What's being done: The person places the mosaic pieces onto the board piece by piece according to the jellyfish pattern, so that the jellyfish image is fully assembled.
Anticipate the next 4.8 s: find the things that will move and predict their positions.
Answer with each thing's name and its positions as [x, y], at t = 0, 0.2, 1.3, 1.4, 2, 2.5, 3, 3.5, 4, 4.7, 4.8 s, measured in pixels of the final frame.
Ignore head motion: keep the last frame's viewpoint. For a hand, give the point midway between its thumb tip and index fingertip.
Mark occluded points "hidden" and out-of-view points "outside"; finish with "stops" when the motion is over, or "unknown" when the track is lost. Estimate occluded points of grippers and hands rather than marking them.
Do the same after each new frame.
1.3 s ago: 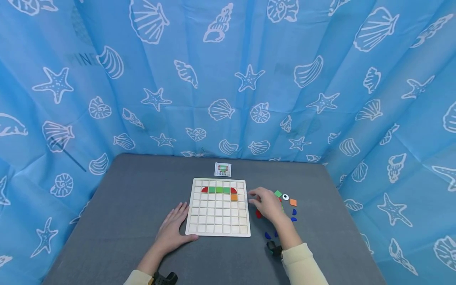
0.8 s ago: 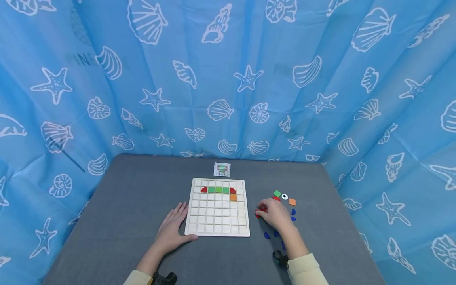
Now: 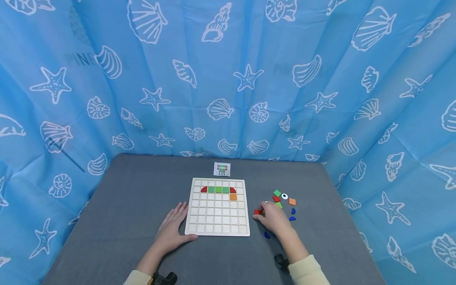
red quarter-circle tile: [257, 212] [257, 211] [242, 200] [239, 200] [233, 202] stops
right hand: [261, 216] [260, 214] [243, 203] [241, 203] [235, 205] [236, 205] [238, 205] [236, 204] [242, 202] [267, 202] [270, 203]

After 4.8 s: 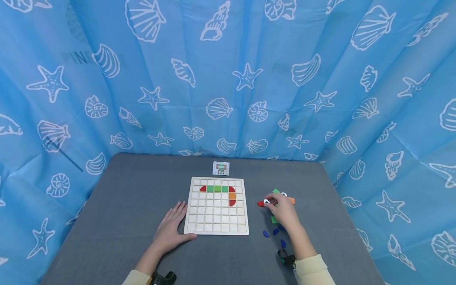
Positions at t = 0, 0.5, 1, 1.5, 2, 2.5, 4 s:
green square tile: [279, 212] [279, 212] [280, 211] [281, 211] [275, 205] [257, 199] [225, 202]
right hand: [269, 202] [281, 208] [285, 214] [286, 213] [280, 207] [261, 201] [229, 204]

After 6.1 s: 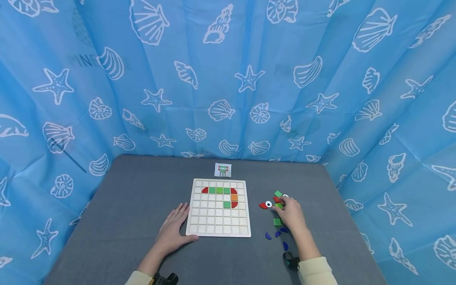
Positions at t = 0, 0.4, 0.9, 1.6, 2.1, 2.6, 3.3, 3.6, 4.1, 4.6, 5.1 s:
light green square tile: [279, 206] [278, 206] [280, 206] [260, 195] [241, 195] [228, 199] [219, 204] stops
right hand: [279, 205] [282, 206] [285, 207] [264, 197] [246, 197] [232, 200] [223, 205] [222, 205] [235, 200] [250, 197] [274, 190]

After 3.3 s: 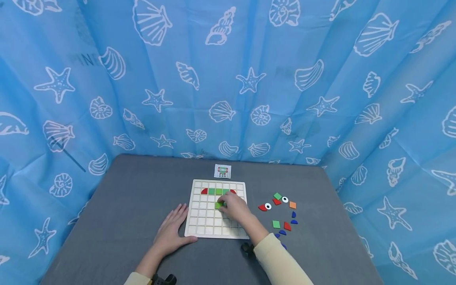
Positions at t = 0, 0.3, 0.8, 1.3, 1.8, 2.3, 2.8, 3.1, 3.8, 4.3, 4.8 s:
green square tile: [277, 196] [277, 196] [277, 196] [277, 196] [277, 196] [278, 195] [274, 191] [261, 191] [238, 194] [221, 197] [213, 203]
right hand: [222, 206] [221, 206] [234, 202] [249, 199] [274, 192] [279, 195] [274, 191] [262, 191] [238, 196] [222, 199] [213, 205]

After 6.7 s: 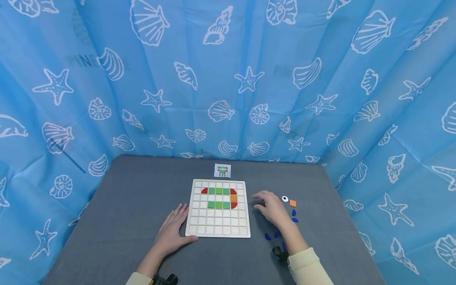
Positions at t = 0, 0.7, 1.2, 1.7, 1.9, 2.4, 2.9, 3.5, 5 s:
red quarter-circle tile: [263, 206] [263, 206] [261, 204] [248, 199] [242, 198] [226, 197] [212, 199] [203, 204] [204, 204]
right hand: [257, 202] [267, 207] [264, 207] [252, 201] [246, 200] [229, 200] [216, 201] [207, 205] [235, 195]

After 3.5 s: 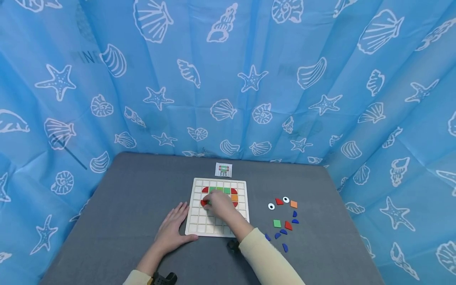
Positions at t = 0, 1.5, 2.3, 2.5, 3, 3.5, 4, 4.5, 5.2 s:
orange square tile: [294, 204] [294, 204] [294, 204] [295, 204] [295, 204] [293, 204] [288, 199] [260, 194] [235, 194]
right hand: [208, 204] [236, 195] [273, 196] [284, 197] [297, 203] [298, 206] [293, 201] [265, 195] [239, 196]

